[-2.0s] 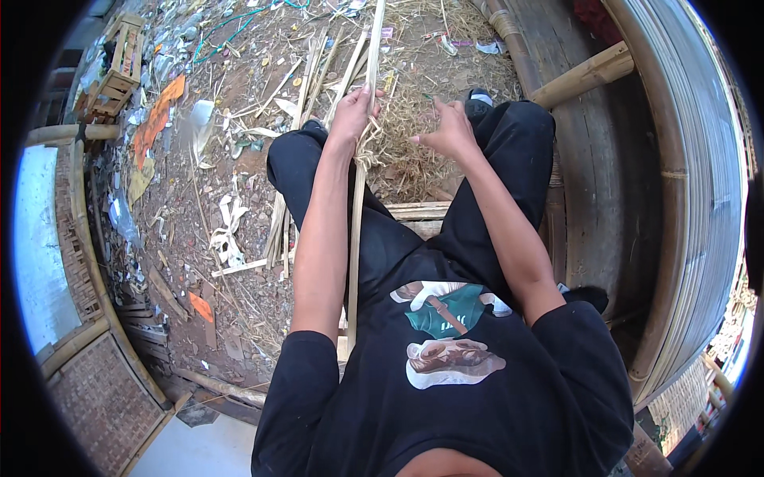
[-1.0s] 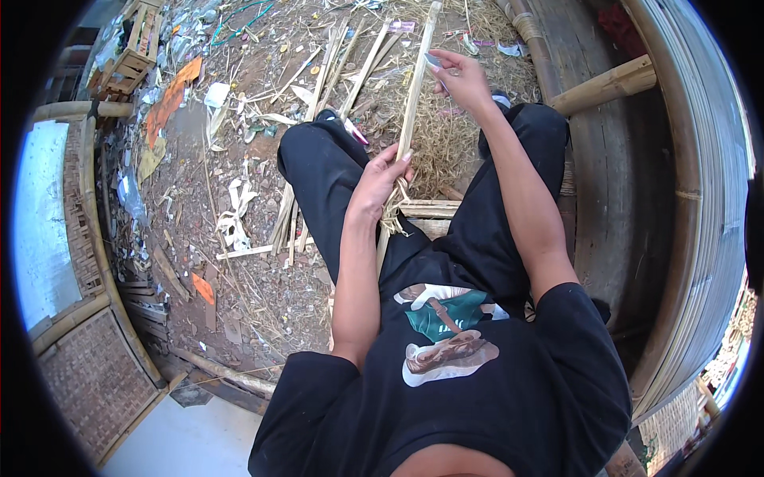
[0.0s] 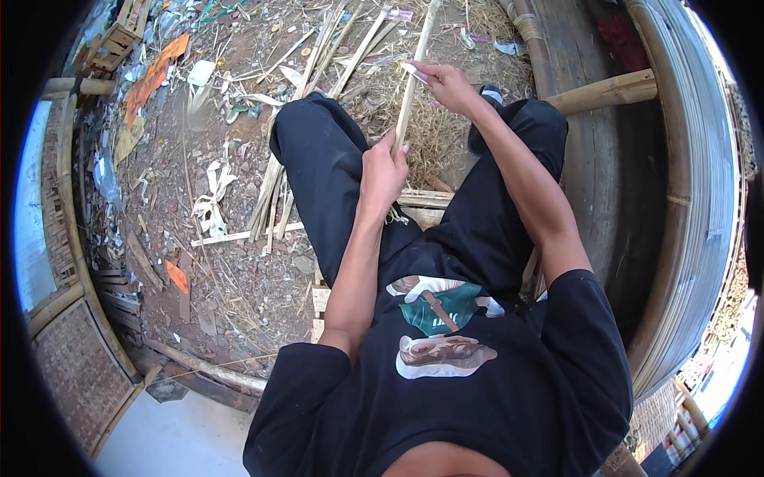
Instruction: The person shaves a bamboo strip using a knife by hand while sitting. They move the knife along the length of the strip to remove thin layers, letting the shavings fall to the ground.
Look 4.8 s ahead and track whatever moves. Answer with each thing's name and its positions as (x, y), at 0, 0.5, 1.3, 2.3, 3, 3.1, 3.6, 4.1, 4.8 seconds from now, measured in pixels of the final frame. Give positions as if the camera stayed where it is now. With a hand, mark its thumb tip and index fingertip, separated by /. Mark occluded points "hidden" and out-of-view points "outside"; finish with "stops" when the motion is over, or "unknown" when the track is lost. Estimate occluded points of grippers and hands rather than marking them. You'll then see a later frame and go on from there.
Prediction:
long bamboo strip with frayed shavings: (389, 191) (387, 188) (383, 191) (398, 152) (394, 140) (391, 139) (390, 135) (400, 131) (406, 131)
small knife: (417, 74) (406, 95) (414, 93) (455, 70) (457, 26) (453, 24) (432, 26) (425, 26) (430, 29)
left hand: (403, 143)/(397, 129) (400, 142)/(395, 133) (380, 147)/(378, 148) (410, 152)/(409, 153) (374, 93)/(401, 116) (388, 89)/(413, 104) (403, 93)/(412, 107) (412, 99)/(411, 114) (416, 109)/(408, 119)
right hand: (424, 71)/(408, 57) (411, 92)/(397, 81) (406, 87)/(406, 82) (439, 79)/(454, 52) (427, 22)/(438, 9) (425, 22)/(435, 10) (428, 26)/(422, 15) stops

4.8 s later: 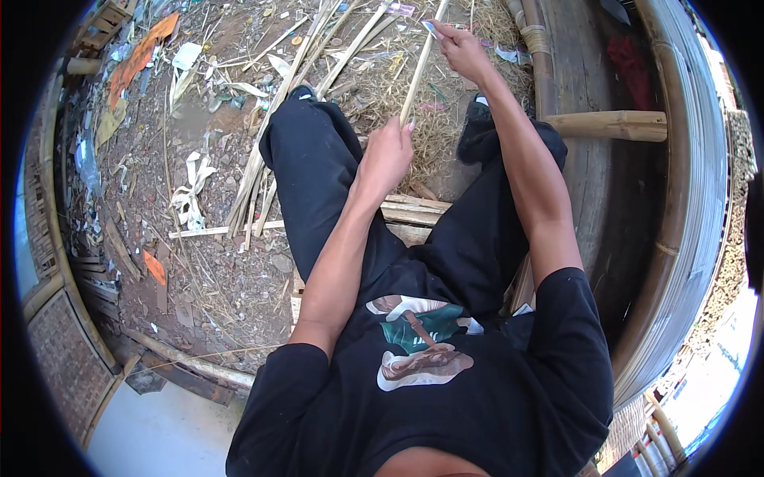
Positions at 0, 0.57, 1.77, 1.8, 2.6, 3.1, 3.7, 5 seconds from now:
small knife: (434, 32) (417, 61) (436, 39) (437, 40) (408, 69) (413, 57) (414, 60) (406, 69)
left hand: (410, 121)/(401, 130) (403, 119)/(395, 127) (412, 120)/(401, 133) (412, 120)/(401, 132) (398, 110)/(388, 123) stops
right hand: (437, 32)/(428, 18) (420, 59)/(407, 44) (447, 48)/(434, 33) (446, 48)/(433, 32) (419, 69)/(396, 52) (419, 56)/(407, 37) (422, 63)/(406, 44) (418, 68)/(395, 50)

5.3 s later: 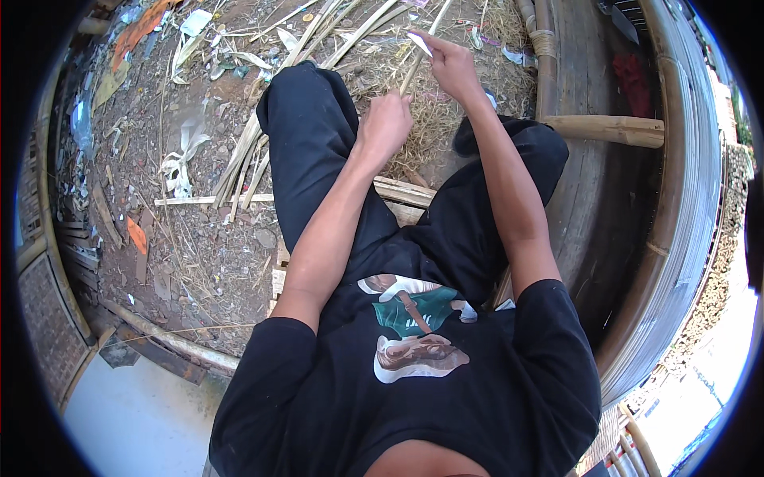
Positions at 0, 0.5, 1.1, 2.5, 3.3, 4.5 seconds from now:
long bamboo strip with frayed shavings: (394, 107) (395, 111) (396, 108) (375, 131) (377, 130) (386, 130)
small knife: (421, 45) (420, 56) (426, 68) (393, 90) (426, 105) (409, 93)
left hand: (410, 94)/(399, 103) (406, 100)/(398, 107) (406, 100)/(398, 106) (378, 132)/(372, 138) (378, 126)/(373, 134) (392, 123)/(383, 137)
right hand: (435, 46)/(415, 27) (430, 59)/(415, 40) (411, 67)/(412, 49) (401, 76)/(396, 69) (405, 98)/(400, 86) (393, 107)/(393, 82)

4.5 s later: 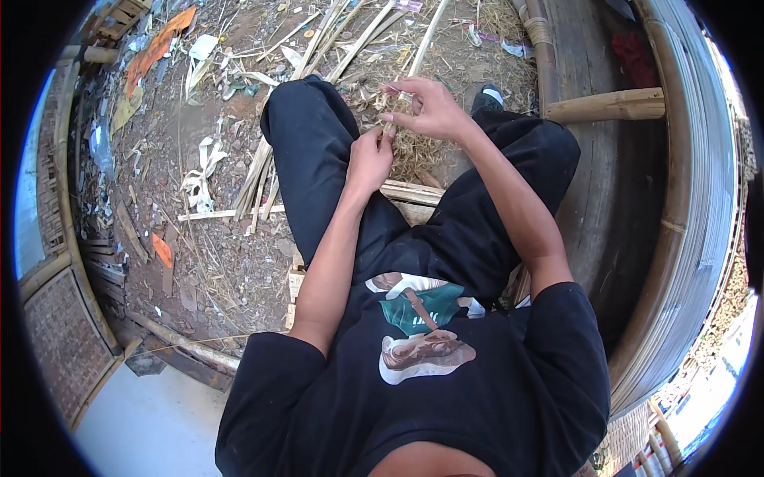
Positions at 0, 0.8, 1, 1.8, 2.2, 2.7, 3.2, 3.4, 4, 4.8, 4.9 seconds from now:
long bamboo strip with frayed shavings: (388, 134) (402, 133) (403, 136) (382, 132) (389, 123) (381, 112) (386, 111) (380, 112) (376, 110) (370, 129) (373, 131)
small knife: (403, 95) (416, 90) (415, 94) (455, 89) (439, 51) (420, 35) (424, 55) (426, 54) (431, 68) (451, 61) (452, 49)
left hand: (393, 127)/(387, 141) (406, 134)/(394, 142) (402, 138)/(396, 140) (392, 123)/(384, 137) (396, 123)/(392, 146) (400, 62)/(410, 75) (397, 82)/(395, 78) (393, 87)/(395, 78) (403, 61)/(407, 80) (393, 75)/(400, 85) (401, 76)/(406, 89)
right hand: (389, 110)/(387, 86) (404, 85)/(402, 99) (407, 90)/(404, 102) (444, 89)/(462, 88) (416, 50)/(429, 63) (395, 45)/(413, 54) (402, 67)/(421, 42) (408, 65)/(408, 40) (413, 80)/(405, 56) (447, 63)/(446, 57) (449, 47)/(446, 43)

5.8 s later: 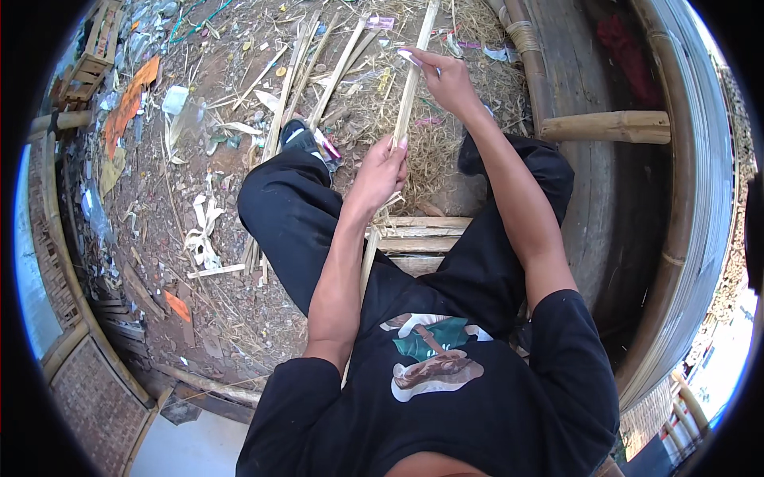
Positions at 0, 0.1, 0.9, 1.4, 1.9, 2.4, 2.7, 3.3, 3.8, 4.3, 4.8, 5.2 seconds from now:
long bamboo strip with frayed shavings: (382, 203) (381, 206) (381, 208) (384, 194) (384, 193) (380, 188) (380, 187) (383, 186) (370, 176) (372, 183) (383, 188) (385, 195)
small knife: (414, 61) (411, 64) (412, 79) (417, 75) (420, 76) (432, 105) (447, 127) (437, 211) (464, 311) (447, 154) (428, 31) (420, 19)
left hand: (406, 135)/(408, 154) (407, 136)/(407, 154) (403, 137)/(406, 154) (407, 134)/(408, 151) (408, 133)/(409, 150) (404, 121)/(404, 138) (433, 139)/(408, 140) (397, 104)/(405, 135) (377, 104)/(385, 129) (399, 118)/(399, 129) (401, 127)/(407, 118) (403, 129)/(418, 129)
right hand: (420, 57)/(406, 43) (420, 61)/(406, 47) (417, 79)/(403, 63) (410, 75)/(405, 60) (411, 68)/(410, 59) (410, 95)/(405, 87) (430, 117)/(422, 104) (437, 203)/(426, 188) (457, 291)/(447, 286) (435, 173)/(432, 129) (431, 36)/(419, 15) (427, 20)/(412, 1)

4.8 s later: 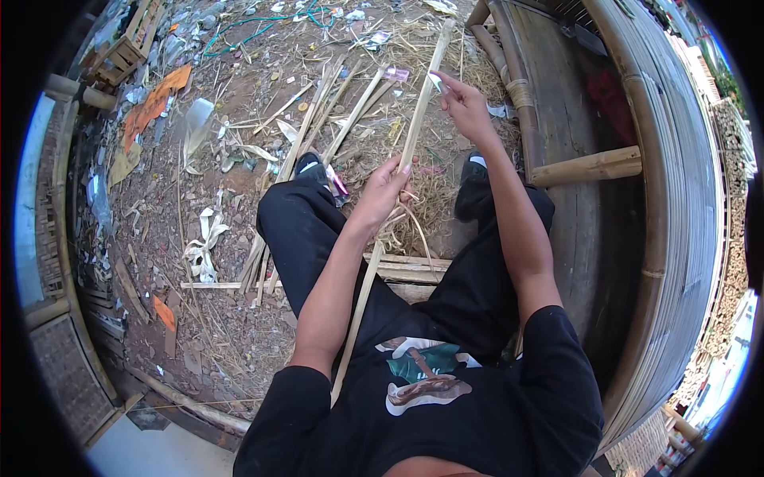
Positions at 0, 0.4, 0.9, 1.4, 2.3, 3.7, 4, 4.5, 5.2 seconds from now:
long bamboo strip with frayed shavings: (388, 217) (390, 221) (388, 231) (382, 230) (389, 219) (382, 218) (370, 216) (366, 219) (381, 257)
small knife: (438, 83) (432, 72) (424, 93) (409, 119) (423, 128) (435, 295) (450, 279) (450, 214) (446, 142)
left hand: (409, 163)/(414, 157) (411, 165)/(423, 167) (407, 169)/(416, 170) (406, 168)/(412, 168) (417, 168)/(414, 166) (398, 149)/(407, 167) (384, 146)/(394, 161) (384, 153)/(391, 156) (406, 224)/(408, 214)
right hand: (440, 88)/(432, 69) (437, 74)/(427, 56) (424, 96)/(411, 79) (412, 118)/(399, 102) (408, 130)/(408, 109) (433, 288)/(425, 282) (450, 276)/(446, 268) (435, 228)/(442, 190) (450, 146)/(439, 125)

